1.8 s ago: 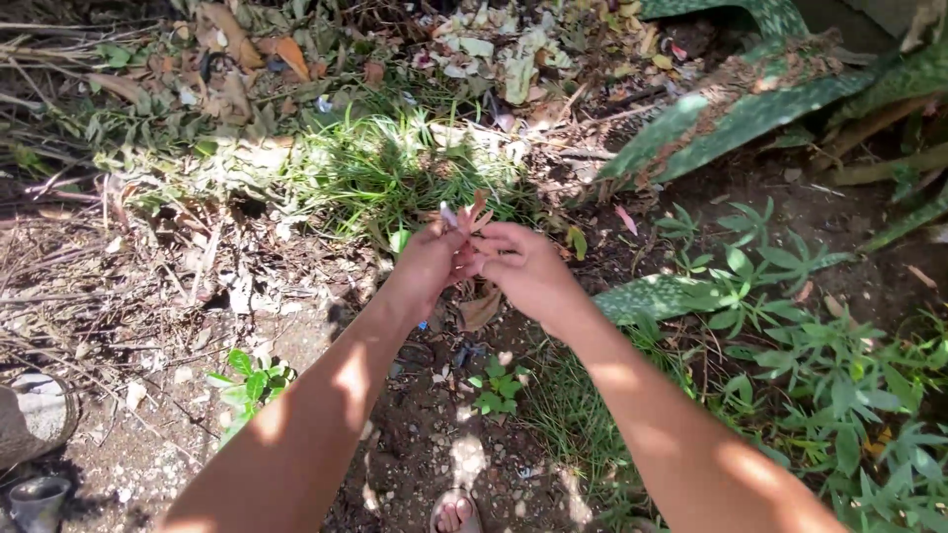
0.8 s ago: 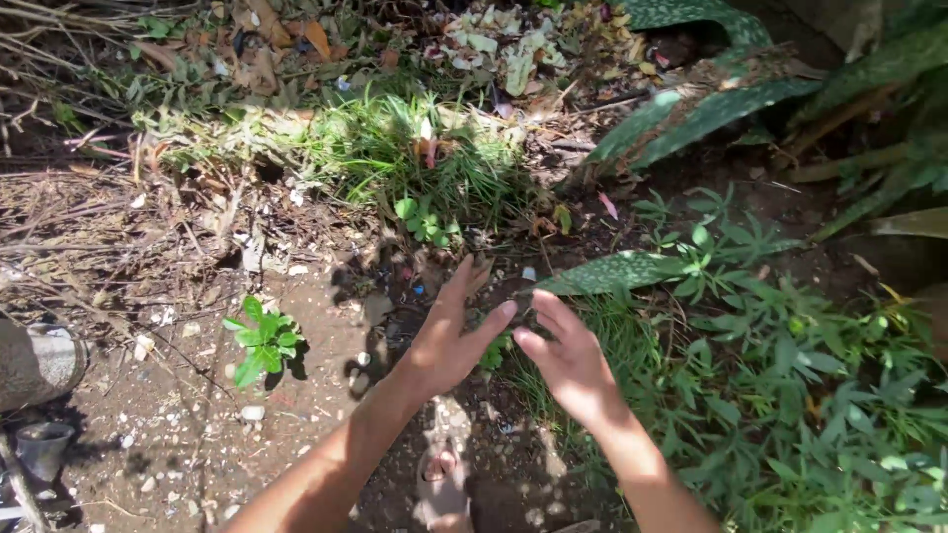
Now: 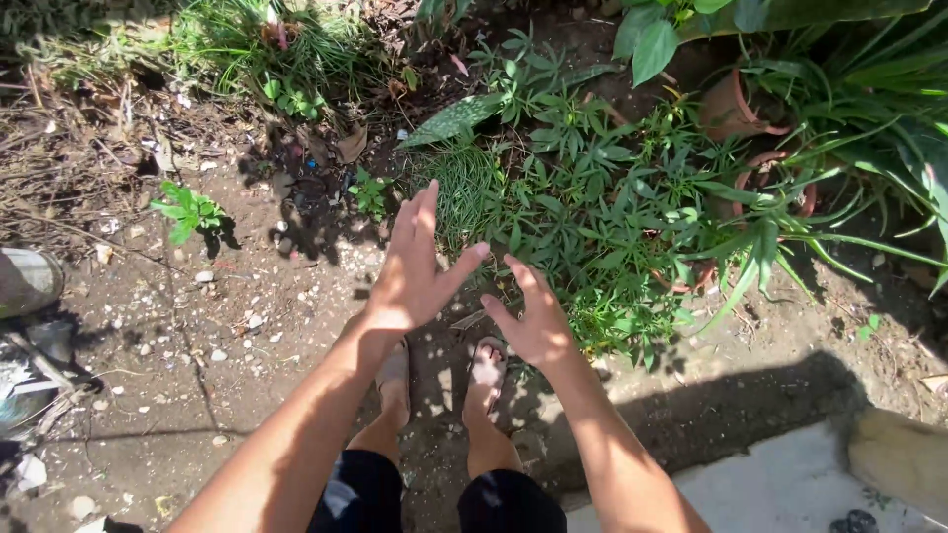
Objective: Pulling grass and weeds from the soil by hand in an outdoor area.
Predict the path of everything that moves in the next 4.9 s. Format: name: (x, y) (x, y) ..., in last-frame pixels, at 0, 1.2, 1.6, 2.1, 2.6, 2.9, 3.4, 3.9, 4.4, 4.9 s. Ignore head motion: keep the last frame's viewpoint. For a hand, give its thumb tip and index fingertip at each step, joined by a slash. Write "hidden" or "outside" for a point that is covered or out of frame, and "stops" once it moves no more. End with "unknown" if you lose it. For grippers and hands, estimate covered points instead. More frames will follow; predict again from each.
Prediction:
left hand: (480, 252)/(421, 185) outside/(367, 281) outside outside outside outside outside outside outside (378, 425)/(314, 328)
right hand: (479, 302)/(505, 257) (503, 502)/(558, 367) outside outside outside outside outside outside outside (519, 448)/(550, 375)

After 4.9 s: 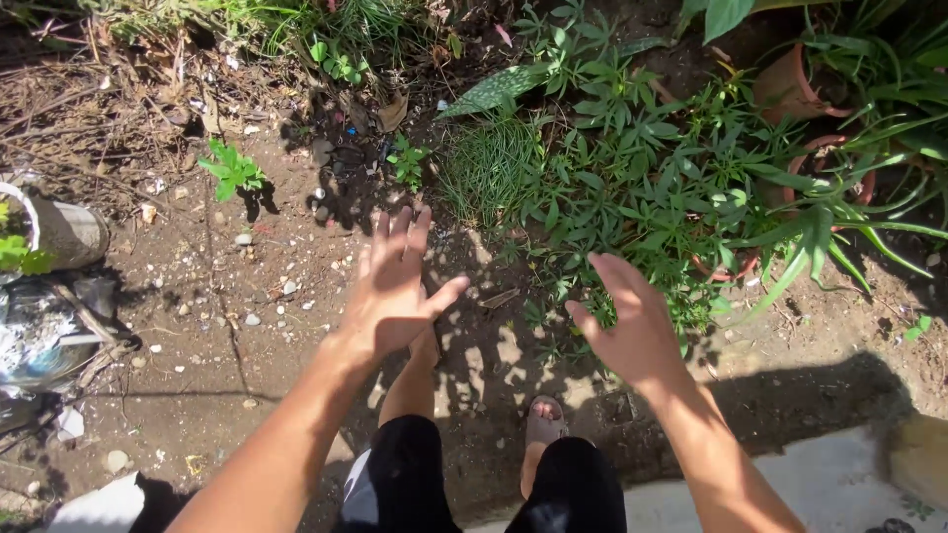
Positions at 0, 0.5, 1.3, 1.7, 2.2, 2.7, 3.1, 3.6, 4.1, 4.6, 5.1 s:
long grass tuft with roots: hidden (453, 179) (453, 179) (453, 179) (453, 179) (453, 179) (453, 179) (453, 179) (453, 179) (453, 179) (475, 173)
left hand: (462, 281)/(418, 206) (443, 229)/(425, 185) (434, 235)/(434, 223) (414, 201)/(411, 197) (401, 175)/(400, 167) (393, 175)/(396, 169) (388, 184)/(392, 174) (396, 182)/(387, 170) (411, 204)/(407, 210) (456, 200)/(459, 185) (480, 185)/(472, 179)
right hand: (568, 308)/(595, 257) (495, 251)/(506, 227) (462, 247)/(461, 236) (467, 228)/(469, 210) (428, 179)/(424, 168) (415, 170)/(418, 165) (418, 178)/(411, 171) (431, 164)/(428, 161) (455, 180)/(455, 171) (491, 169)/(476, 170) (486, 170)/(485, 168)

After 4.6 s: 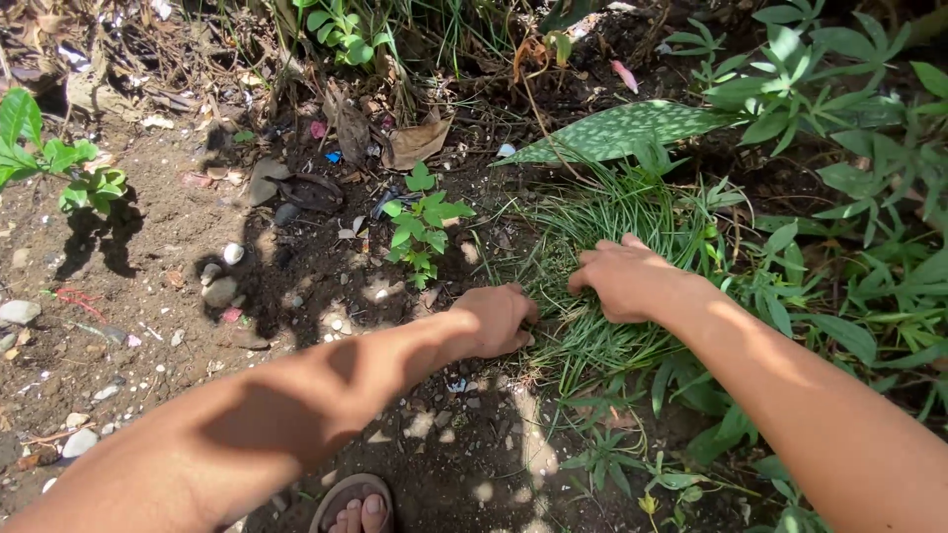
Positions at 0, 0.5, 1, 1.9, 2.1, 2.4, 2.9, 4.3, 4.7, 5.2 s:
long grass tuft with roots: (555, 296) (580, 297) (568, 282) (563, 205) (575, 174) (601, 143) outside hidden hidden hidden
left hand: (526, 343)/(537, 312) (582, 323)/(563, 305) (552, 283)/(548, 281) (572, 232)/(562, 198) (573, 210)/(564, 203) (595, 173)/(592, 177) outside/(618, 9) unknown
right hand: (615, 297)/(577, 291) (608, 298)/(604, 293) (630, 305)/(599, 257) (592, 206)/(584, 192) (614, 184)/(603, 148) (592, 254)/(600, 208) (562, 238)/(554, 230) (596, 59)/(593, 54) (546, 215)/(549, 209) (585, 356)/(562, 331)

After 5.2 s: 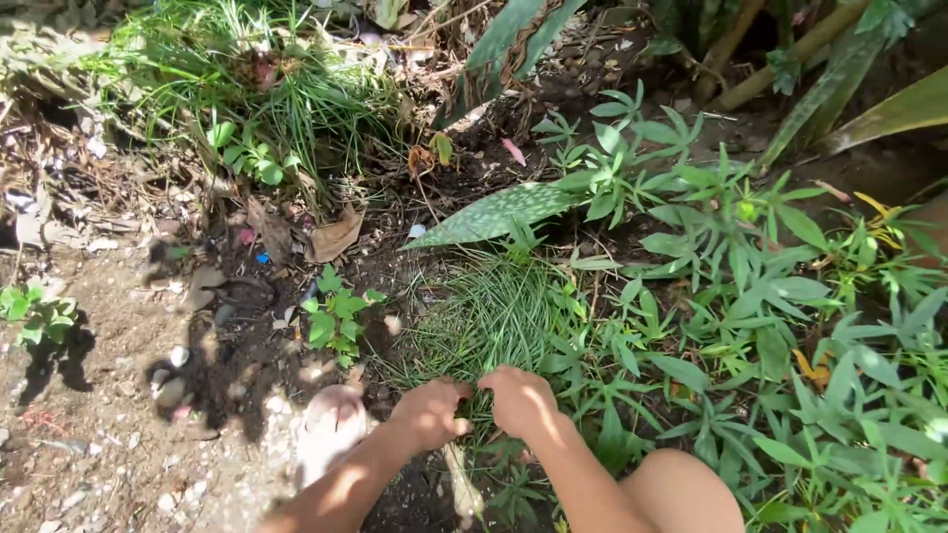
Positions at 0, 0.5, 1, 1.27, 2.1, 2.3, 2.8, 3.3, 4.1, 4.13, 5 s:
thin grass tuft: (474, 378) (475, 389) (448, 341) (452, 333) (443, 256) (430, 219) (327, 9) outside hidden hidden hidden
left hand: (466, 431)/(465, 396) (482, 423)/(480, 391) (444, 346)/(443, 344) (445, 344)/(437, 361) (448, 260)/(455, 265) (436, 226)/(438, 234) outside outside (396, 275)/(401, 269) (403, 293)/(408, 287) (426, 398)/(435, 395)
right hand: (504, 408)/(482, 387) (499, 402)/(493, 396) (512, 347)/(516, 338) (470, 342)/(471, 354) (453, 288)/(459, 294) (448, 272)/(451, 257) (358, 201)/(368, 170) outside (474, 352)/(459, 325) (481, 353)/(465, 327) (503, 365)/(495, 343)

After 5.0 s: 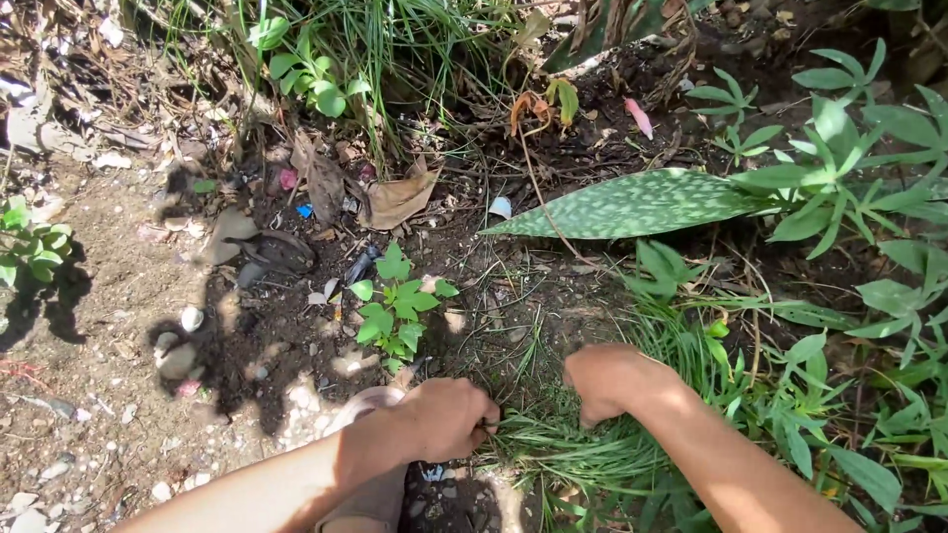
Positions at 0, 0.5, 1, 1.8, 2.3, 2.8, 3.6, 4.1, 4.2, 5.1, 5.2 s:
bunch of green grass blades: (521, 422) (521, 422) (490, 339) (497, 252) (503, 330) (499, 261) (483, 220) (471, 169) (457, 148) hidden hidden
left hand: (476, 435)/(485, 430) (447, 378)/(461, 350) (460, 363)/(477, 328) (499, 265)/(491, 269) (497, 360)/(486, 355) (508, 279)/(495, 290) (478, 251)/(440, 263) (473, 210)/(461, 219) (463, 186)/(449, 213) outside (424, 99)/(432, 93)
right hand: (580, 416)/(570, 381) (557, 342)/(535, 335) (541, 303)/(538, 285) (514, 370)/(516, 364) (528, 369)/(523, 351) (544, 311)/(559, 289) (586, 233)/(561, 214) (508, 135)/(494, 159) (509, 127)/(493, 135) (551, 219)/(551, 224) (535, 255)/(534, 254)

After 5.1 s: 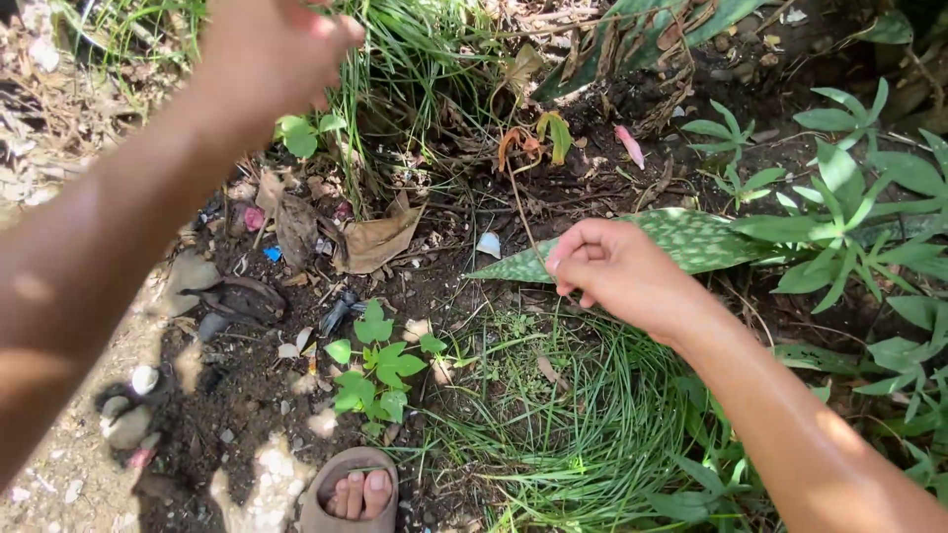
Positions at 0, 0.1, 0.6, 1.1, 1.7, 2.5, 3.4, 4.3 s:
small fine-leaved weed clump: (518, 355) (518, 355) (536, 390) (476, 283) outside hidden hidden hidden
short grass tuft: hidden hidden (534, 450) (534, 450) (534, 450) (534, 450) (508, 354) (501, 331)
left hand: (353, 43)/(347, 49) (419, 153)/(427, 146) (481, 426)/(499, 375) (456, 478)/(473, 437) (454, 459)/(470, 443) (510, 449)/(515, 427) (505, 378)/(497, 377) (496, 361)/(490, 373)
right hand: (553, 268)/(554, 272) (538, 304)/(537, 301) (567, 384)/(554, 348) (529, 260)/(528, 247) outside (554, 336)/(545, 320) (555, 436)/(546, 388) (586, 436)/(581, 422)

